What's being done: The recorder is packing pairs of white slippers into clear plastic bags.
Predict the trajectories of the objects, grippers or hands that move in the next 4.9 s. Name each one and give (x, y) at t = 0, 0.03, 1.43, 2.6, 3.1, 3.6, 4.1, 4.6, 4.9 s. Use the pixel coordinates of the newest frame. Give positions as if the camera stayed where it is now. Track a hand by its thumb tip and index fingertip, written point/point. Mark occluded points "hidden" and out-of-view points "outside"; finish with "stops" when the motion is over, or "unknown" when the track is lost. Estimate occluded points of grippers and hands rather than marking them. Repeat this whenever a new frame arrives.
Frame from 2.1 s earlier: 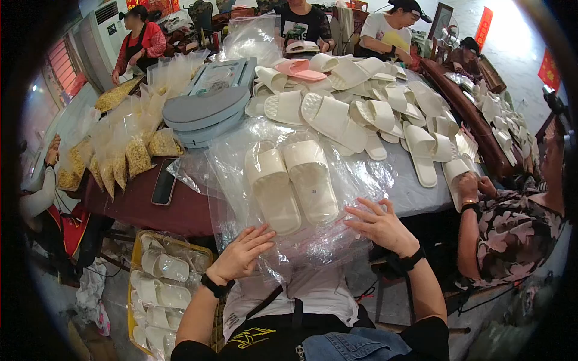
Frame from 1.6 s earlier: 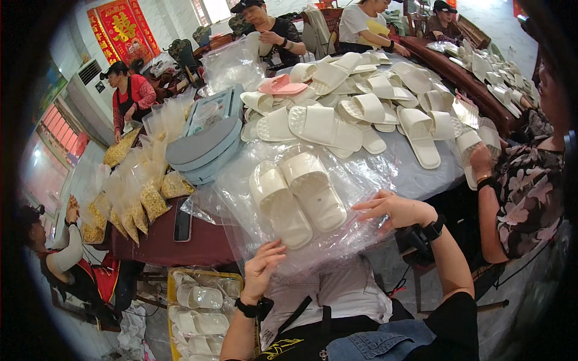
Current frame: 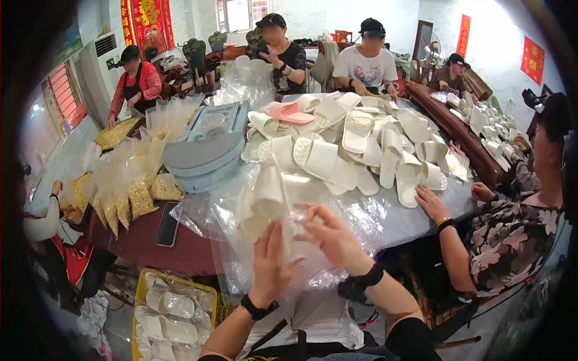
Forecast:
bagged pair of white slippers: (269, 208) (269, 205) (105, 355) (155, 357) (151, 353) (150, 355) hidden hidden hidden
left hand: (302, 255)/(282, 221) (294, 254)/(277, 222) outside (172, 351)/(148, 340) (178, 338)/(153, 330) (200, 316)/(174, 300) (186, 317)/(167, 301) (255, 276)/(251, 251) (279, 263)/(279, 232)
right hand: (307, 221)/(309, 221) (304, 224)/(306, 224) (326, 219)/(320, 203) (326, 222)/(320, 206) (327, 222)/(320, 206) (325, 223)/(320, 207) (308, 232)/(303, 215) (289, 232)/(286, 212) (315, 208)/(314, 187)

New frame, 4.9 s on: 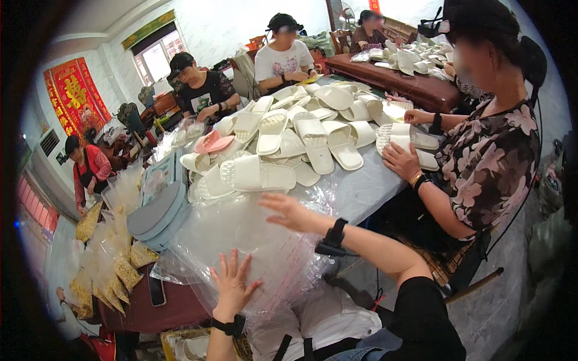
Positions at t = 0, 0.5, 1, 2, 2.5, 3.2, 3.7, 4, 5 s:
pair of white slippers: (329, 142) (329, 142) (299, 135) (340, 191) (335, 192) (341, 193) (340, 191) (340, 194) (353, 176)
left hand: (262, 284)/(248, 257) (265, 285)/(250, 262) (270, 285)/(255, 262) (268, 297)/(247, 273) (264, 295)/(243, 271) (265, 295)/(244, 272) (268, 291)/(247, 270) (267, 297)/(247, 273) (264, 297)/(250, 277)
right hand: (267, 222)/(258, 203) (300, 148)/(295, 133) (284, 128)/(291, 128) (337, 201)/(331, 197) (331, 199)/(325, 195) (339, 200)/(335, 198) (342, 196)/(338, 195) (338, 203)/(332, 197) (356, 184)/(353, 182)

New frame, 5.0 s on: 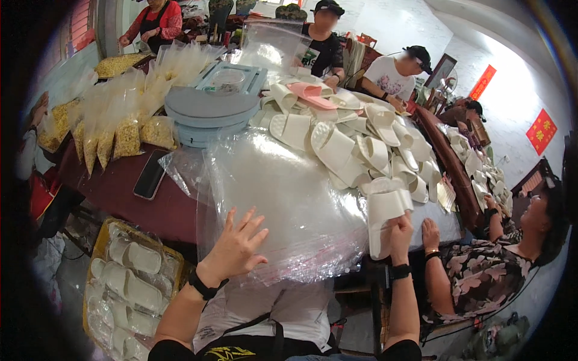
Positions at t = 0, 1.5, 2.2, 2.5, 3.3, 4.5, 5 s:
pair of white slippers: (387, 213) (344, 280) (341, 279) (339, 279) (348, 280) (347, 280) (335, 292)
left hand: (264, 261)/(268, 235) (268, 261)/(264, 254) (264, 261)/(267, 238) (259, 265)/(267, 242) (270, 276)/(272, 264) (230, 249)/(245, 242) (261, 261)/(286, 244)
right hand: (394, 223)/(392, 219) (355, 297)/(355, 286) (353, 298)/(351, 286) (349, 296)/(349, 287) (354, 300)/(354, 287) (349, 300)/(350, 285) (342, 315)/(338, 302)

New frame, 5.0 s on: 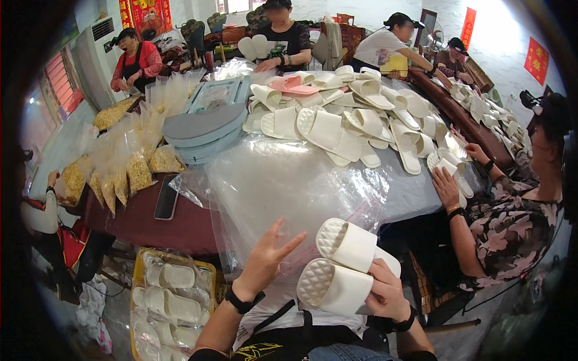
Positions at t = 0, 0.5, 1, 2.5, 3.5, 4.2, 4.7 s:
pair of white slippers: (348, 268) (346, 256) (331, 243) (285, 178) (279, 187) (277, 188) (267, 191)
clear plastic bag: (287, 200) (280, 200) (289, 203) (283, 195) (287, 206) (284, 205) (270, 198)
left hand: (278, 253)/(295, 231) (288, 260)/(299, 236) (311, 259)/(323, 240) (312, 282)/(336, 268) (267, 256)/(250, 239) (263, 257)/(251, 227) (213, 241)/(214, 220)
right hand: (365, 291)/(356, 278) (359, 277)/(351, 265) (333, 258)/(334, 254) (278, 189)/(276, 177) (338, 212)/(345, 193) (339, 223)/(327, 190) (333, 210)/(319, 191)

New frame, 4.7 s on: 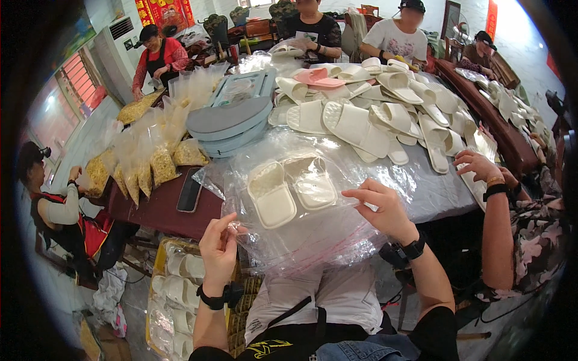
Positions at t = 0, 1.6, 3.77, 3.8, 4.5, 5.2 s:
pair of white slippers: (291, 187) (284, 186) (167, 300) (169, 305) (185, 321) (188, 315)
clear plastic bag: (294, 194) (287, 196) (171, 303) (172, 308) (188, 322) (188, 315)
left hand: (235, 234)/(236, 214) (251, 242)/(232, 204) (184, 323)/(185, 311) (186, 327)/(186, 316) (214, 333)/(232, 334) (225, 330)/(187, 308)
right hand: (357, 209)/(344, 189) (355, 224)/(334, 191) (337, 201)/(332, 188) (337, 201)/(331, 187) (332, 202)/(326, 189) (326, 210)/(322, 195)

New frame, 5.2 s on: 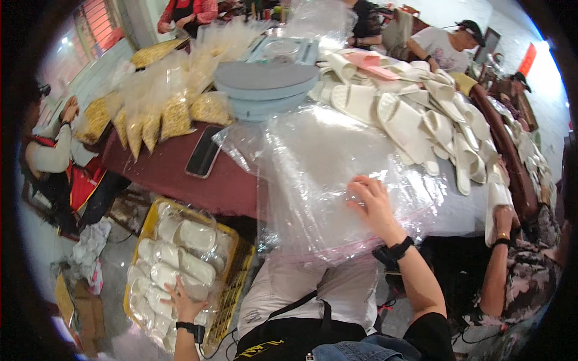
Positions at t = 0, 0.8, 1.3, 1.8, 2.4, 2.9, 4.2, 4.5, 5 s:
pair of white slippers: (173, 287) (176, 266) stops
clear plastic bag: (173, 287) (176, 266) stops
pair of white slippers: hidden (463, 113) (463, 113) (447, 110) (446, 113) (456, 190) (423, 259) stops
left hand: (210, 308)/(173, 279) (247, 255)/(238, 215) (326, 230)/(331, 195) (326, 234)/(329, 202) (323, 232)/(333, 203) (321, 223)/(327, 215) (323, 249)/(330, 239) (318, 248)/(335, 228) (323, 246)/(322, 229)
right hand: (352, 203)/(353, 186) (367, 188)/(366, 172) (430, 146)/(436, 134) (433, 110)/(429, 106) (442, 120)/(444, 112) (455, 211)/(452, 194) (432, 276)/(432, 258) (431, 278)/(431, 260) (428, 281)/(427, 262)

